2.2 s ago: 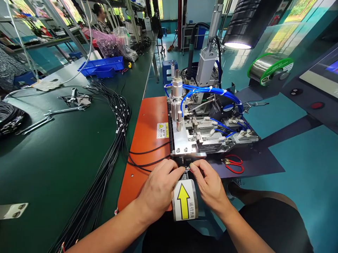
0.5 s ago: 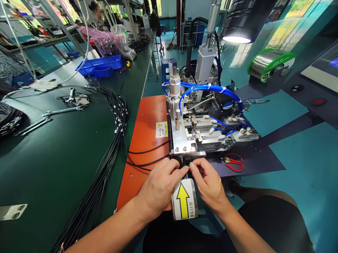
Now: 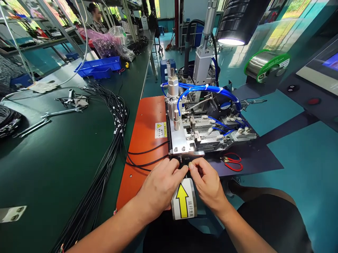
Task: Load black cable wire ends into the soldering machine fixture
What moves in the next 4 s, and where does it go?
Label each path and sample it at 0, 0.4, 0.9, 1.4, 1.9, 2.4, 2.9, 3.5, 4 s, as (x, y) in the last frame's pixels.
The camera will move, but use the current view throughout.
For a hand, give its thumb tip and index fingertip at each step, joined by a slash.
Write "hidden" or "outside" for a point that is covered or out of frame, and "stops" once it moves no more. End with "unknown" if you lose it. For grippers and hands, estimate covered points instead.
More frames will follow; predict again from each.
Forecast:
black cable with stripped wire ends: (145, 169) (143, 170) (139, 169) stops
left hand: (174, 183)/(186, 168) (177, 178)/(186, 168) (174, 173)/(177, 170) (172, 169)/(174, 173) (172, 170)/(173, 174) (172, 170)/(174, 174) (172, 170)/(174, 174) (168, 173)/(171, 176) (169, 172)/(170, 177)
right hand: (192, 165)/(191, 170) (191, 165)/(190, 170) (191, 171)/(190, 174) (192, 170)/(191, 173) (193, 166)/(188, 161) (191, 166)/(189, 168) (190, 162)/(190, 170) stops

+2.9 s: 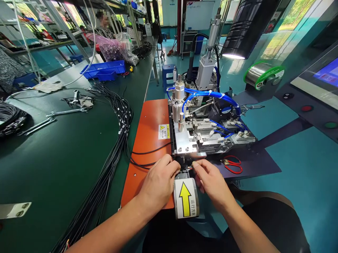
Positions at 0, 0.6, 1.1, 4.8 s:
black cable with stripped wire ends: (144, 167) (143, 167) (142, 166) (156, 161)
right hand: (192, 162)/(192, 170) (193, 163)/(192, 171) (193, 164)/(192, 172) (303, 108)/outside

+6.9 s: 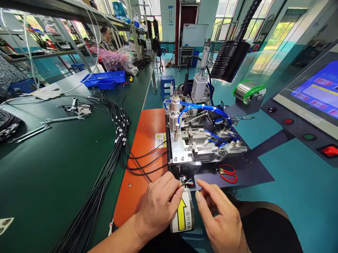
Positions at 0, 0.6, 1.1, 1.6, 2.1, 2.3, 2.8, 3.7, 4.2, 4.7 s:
left hand: (180, 189)/(180, 191) (181, 189)/(180, 191) (180, 189)/(180, 192) (181, 190)/(180, 192) (181, 189)/(179, 192) (180, 188)/(180, 187) (173, 185)/(181, 179) stops
right hand: (201, 198)/(198, 183) (191, 180)/(190, 188) (192, 178)/(190, 183) (196, 175)/(195, 182) (191, 178)/(194, 188) (190, 176)/(193, 187) (188, 172)/(188, 182) (188, 172)/(188, 182) (189, 173)/(189, 186) (188, 177)/(190, 185)

